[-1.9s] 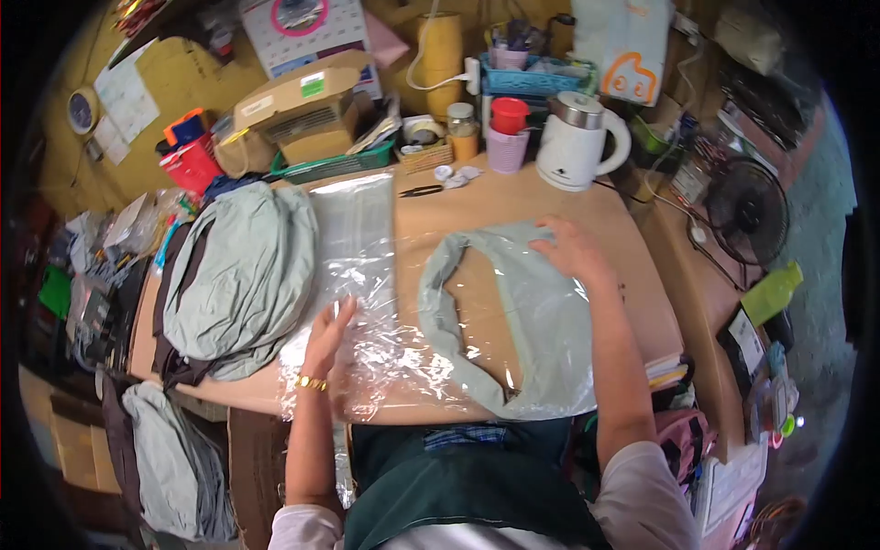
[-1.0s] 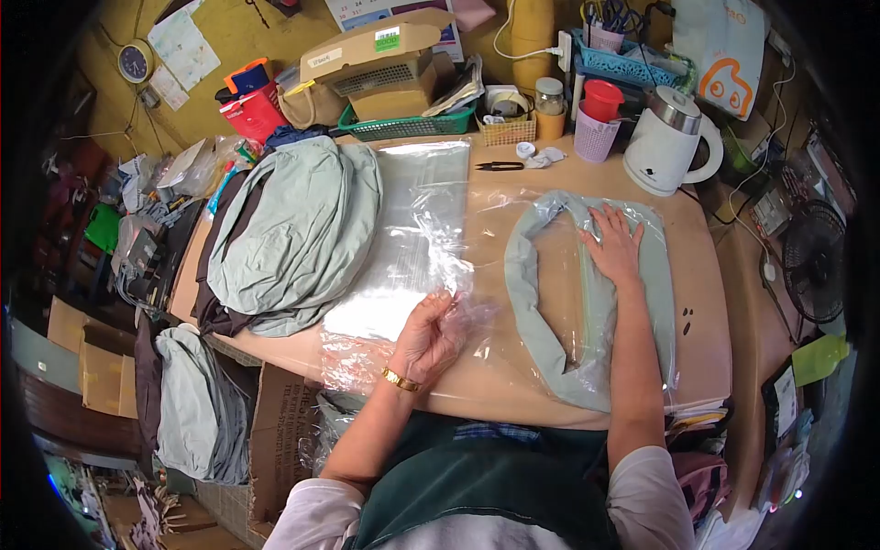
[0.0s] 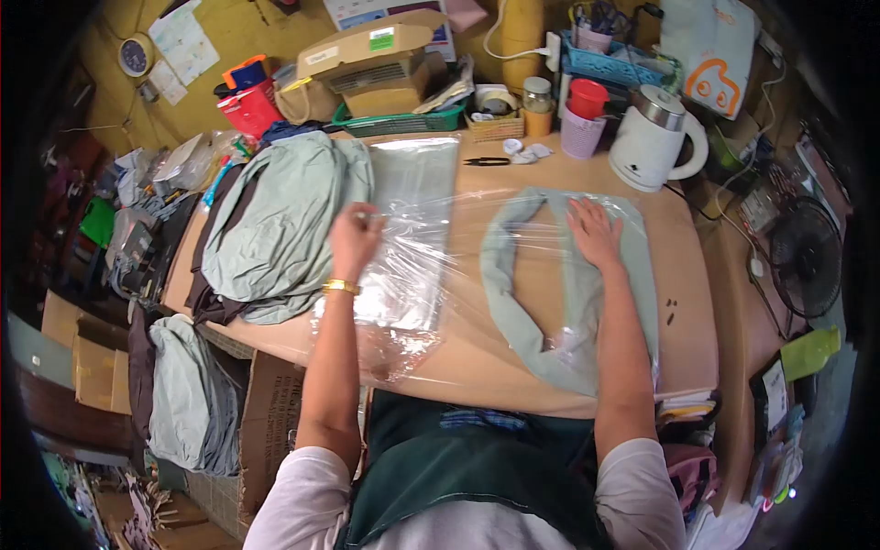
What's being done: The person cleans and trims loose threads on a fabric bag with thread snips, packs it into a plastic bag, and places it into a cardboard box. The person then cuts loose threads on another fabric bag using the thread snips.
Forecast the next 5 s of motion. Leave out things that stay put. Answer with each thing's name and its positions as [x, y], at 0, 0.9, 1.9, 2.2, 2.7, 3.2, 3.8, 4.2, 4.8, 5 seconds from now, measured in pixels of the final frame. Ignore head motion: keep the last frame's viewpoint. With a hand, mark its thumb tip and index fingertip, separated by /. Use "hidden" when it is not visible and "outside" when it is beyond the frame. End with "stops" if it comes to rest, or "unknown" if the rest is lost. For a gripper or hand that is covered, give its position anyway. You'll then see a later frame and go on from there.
pale green fabric bag: [586, 296] [600, 294] [304, 398] [343, 414] [363, 415] [361, 416] [330, 404] stops
clear plastic bag: [488, 286] [475, 309] [281, 437] [320, 444] [344, 442] [342, 445] [324, 417] stops
pale green fabric bag with brown lining pulled out: [275, 220] [275, 220] [275, 220] [275, 220] [275, 220] [275, 220] [275, 220] [274, 225] [383, 323] [273, 347]
black thread snips: [487, 161] [487, 161] [487, 161] [487, 161] [487, 161] [487, 161] [487, 161] [487, 161] [551, 198] [562, 225]
left hand: [380, 226]/[369, 212] [408, 252]/[367, 214] [284, 474]/[288, 476] [313, 466]/[294, 477] [365, 469]/[348, 461] [364, 477]/[350, 468] [242, 332]/[230, 321] [256, 241]/[253, 246] [373, 373]/[370, 365] [178, 494]/[162, 467]
right hand: [565, 223]/[574, 205] [623, 249]/[623, 229] [309, 387]/[302, 381] [295, 409]/[281, 404] [318, 419]/[310, 415] [333, 430]/[328, 431] [347, 321]/[337, 311] [487, 179]/[485, 163] [547, 198]/[551, 195] [625, 191]/[612, 197]

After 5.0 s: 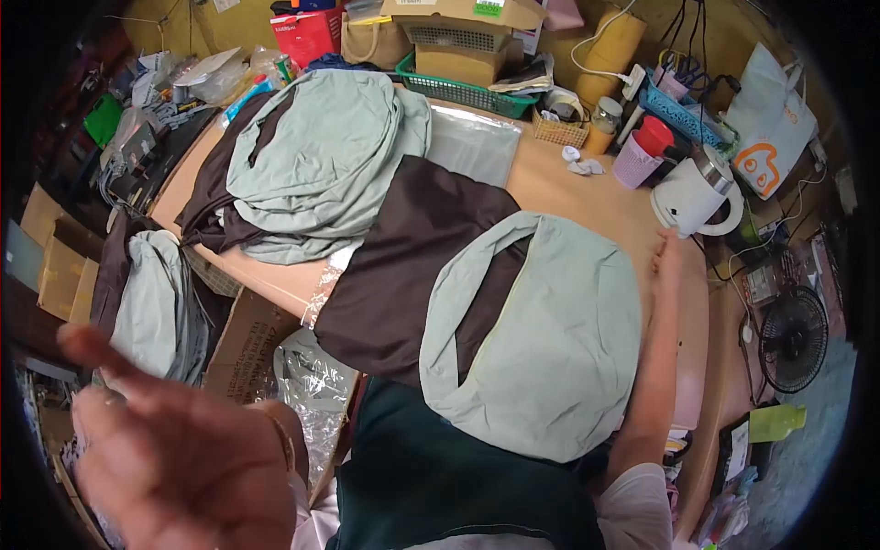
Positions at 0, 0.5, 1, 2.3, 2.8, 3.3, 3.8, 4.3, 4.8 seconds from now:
pale green fabric bag with brown lining pulled out: [481, 309] [503, 341] [549, 317] [616, 321] [623, 326] [624, 320] [616, 313] stops
black thread snips: [601, 243] [613, 332] hidden hidden [621, 285] [598, 302] [588, 309] [594, 308] [596, 289]
right hand: [670, 231]/[655, 232] [604, 334]/[613, 312] [531, 324]/[541, 307] [588, 267]/[586, 262] [606, 277]/[595, 276] [583, 301]/[593, 284] [573, 315]/[588, 298] [573, 305]/[589, 298] [585, 286]/[597, 282]

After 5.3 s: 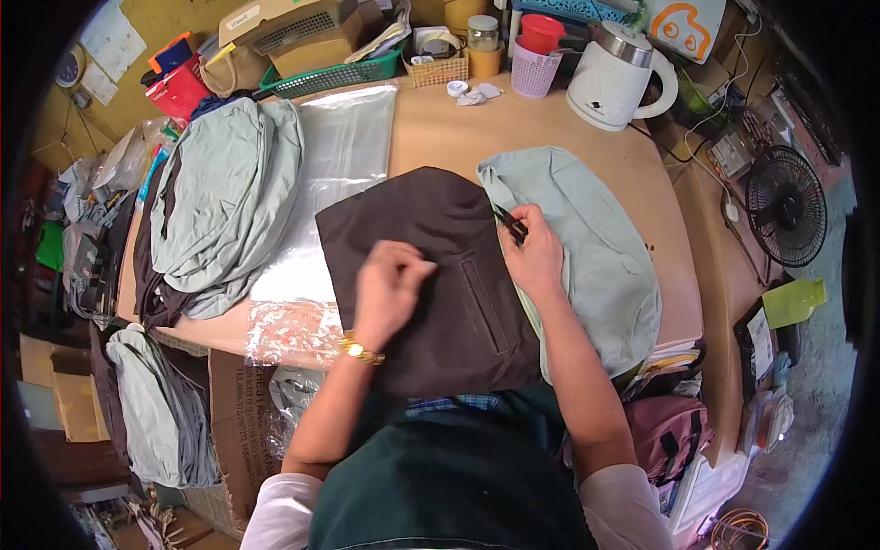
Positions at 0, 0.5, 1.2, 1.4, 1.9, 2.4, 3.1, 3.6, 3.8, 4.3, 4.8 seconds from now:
pale green fabric bag with brown lining pulled out: [492, 275] [489, 276] [507, 274] [502, 294] [483, 309] [472, 319] [468, 333] [484, 293] [520, 273] [522, 242] [518, 247]
black thread snips: [510, 224] [509, 224] [527, 236] [474, 200] [422, 238] [413, 267] [350, 261] [477, 217] [499, 211] [491, 237] [480, 266]
left hand: [428, 267]/[417, 267] [458, 274]/[454, 257] [365, 211]/[354, 188] [389, 247]/[355, 172] [336, 237]/[348, 228] [347, 242]/[361, 245] [314, 237]/[335, 263] [268, 224]/[292, 229] [224, 237]/[241, 233] [440, 291]/[410, 264] [362, 288]/[365, 321]
right hand: [503, 231]/[516, 218] [503, 229]/[515, 220] [510, 241]/[518, 226] [446, 191]/[448, 160] [389, 239]/[404, 239] [399, 265]/[408, 256] [371, 268]/[384, 283] [421, 260]/[432, 226] [493, 218]/[502, 197] [501, 170]/[515, 155] [465, 269]/[474, 240]

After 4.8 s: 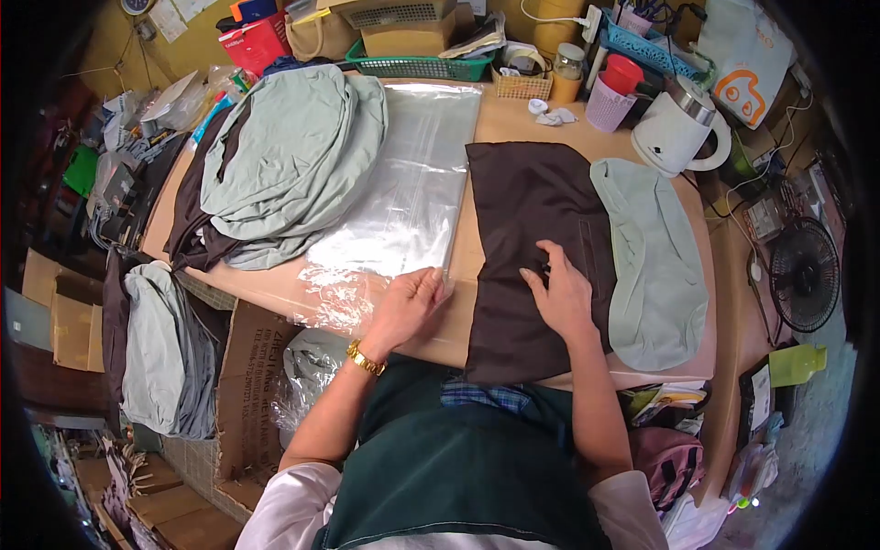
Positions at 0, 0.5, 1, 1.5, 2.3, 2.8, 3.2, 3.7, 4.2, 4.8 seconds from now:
pale green fabric bag with brown lining pulled out: [584, 261] [575, 253] [570, 256] [550, 255] [577, 269] [595, 272] [592, 268] [584, 272] [584, 274] [573, 272]
black thread snips: [545, 272] [497, 279] [477, 270] [464, 277] [583, 254] [579, 255] [523, 253] [500, 239] [566, 236] [502, 259]
left hand: [440, 269]/[433, 301] [432, 261]/[453, 279] [431, 267]/[435, 293] [421, 262]/[427, 290] [510, 244]/[468, 198] [427, 244]/[429, 265] [429, 236]/[442, 260] [431, 236]/[443, 260] [455, 265]/[449, 269] [448, 249]/[458, 256]
right hand: [530, 272]/[543, 248] [497, 287]/[509, 275] [488, 275]/[496, 264] [470, 285]/[475, 265] [568, 248]/[588, 232] [574, 257]/[585, 255] [527, 264]/[528, 243] [511, 249]/[511, 232] [554, 237]/[559, 223] [505, 267]/[513, 251]

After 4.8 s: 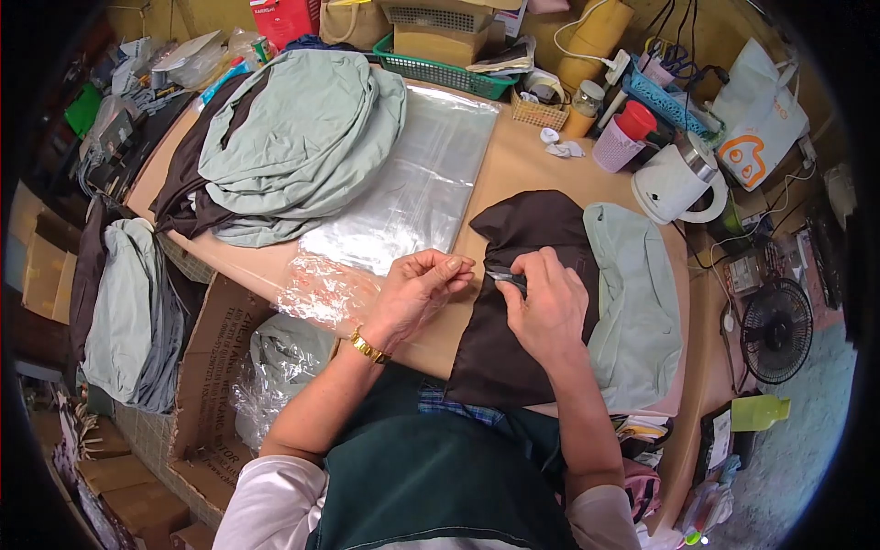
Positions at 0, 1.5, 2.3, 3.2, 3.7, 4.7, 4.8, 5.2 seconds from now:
pale green fabric bag with brown lining pulled out: [571, 300] [575, 279] [585, 274] stops
black thread snips: [506, 278] [526, 304] [537, 296] [538, 308] [564, 308] [509, 315] [505, 314] [497, 301]
left hand: [454, 259]/[461, 268] [452, 355]/[435, 366] [489, 306]/[479, 297] [503, 281]/[490, 276] [499, 279]/[488, 282] [460, 296]/[471, 308] stops
right hand: [506, 285]/[519, 272] [523, 307]/[533, 292] [534, 299]/[545, 287] [535, 308]/[546, 302] [552, 296]/[561, 299] [511, 322]/[526, 310] [507, 322]/[525, 313] [501, 313]/[520, 299]

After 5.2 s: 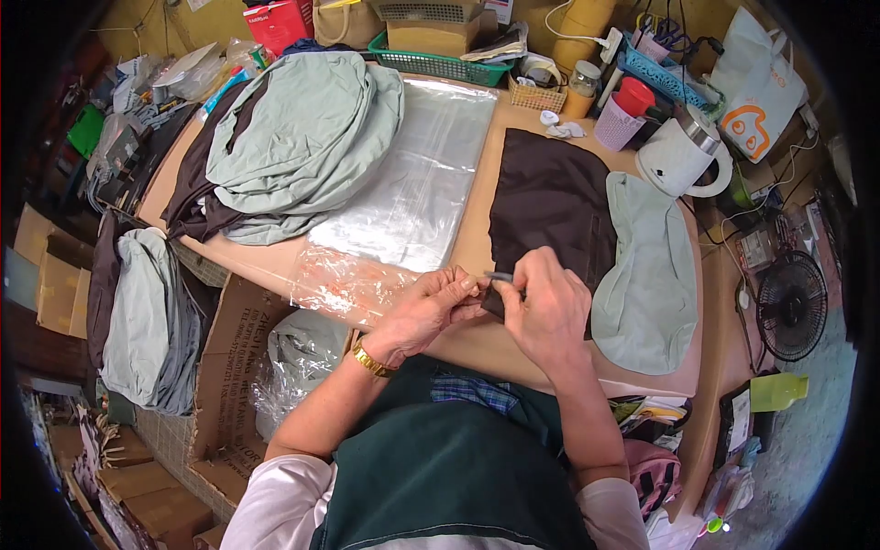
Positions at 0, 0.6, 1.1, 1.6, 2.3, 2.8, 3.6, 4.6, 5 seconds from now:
black thread snips: [499, 278] [576, 285] [560, 248] [566, 250] [578, 250] [579, 252] [535, 249] [581, 226] [584, 228]
left hand: [466, 275]/[480, 290] [453, 204]/[453, 200] [478, 248]/[465, 268] [508, 254]/[499, 267] [443, 189]/[457, 196] [499, 243]/[495, 255] [500, 240]/[505, 248] [487, 291]/[473, 303] [465, 268]/[473, 278]
right hand: [505, 291]/[522, 274] [557, 288]/[576, 274] [553, 245]/[563, 245] [556, 240]/[567, 245] [567, 233]/[575, 244] [566, 236]/[574, 247] [540, 262]/[547, 242] [568, 223]/[586, 216] [571, 222]/[587, 214]

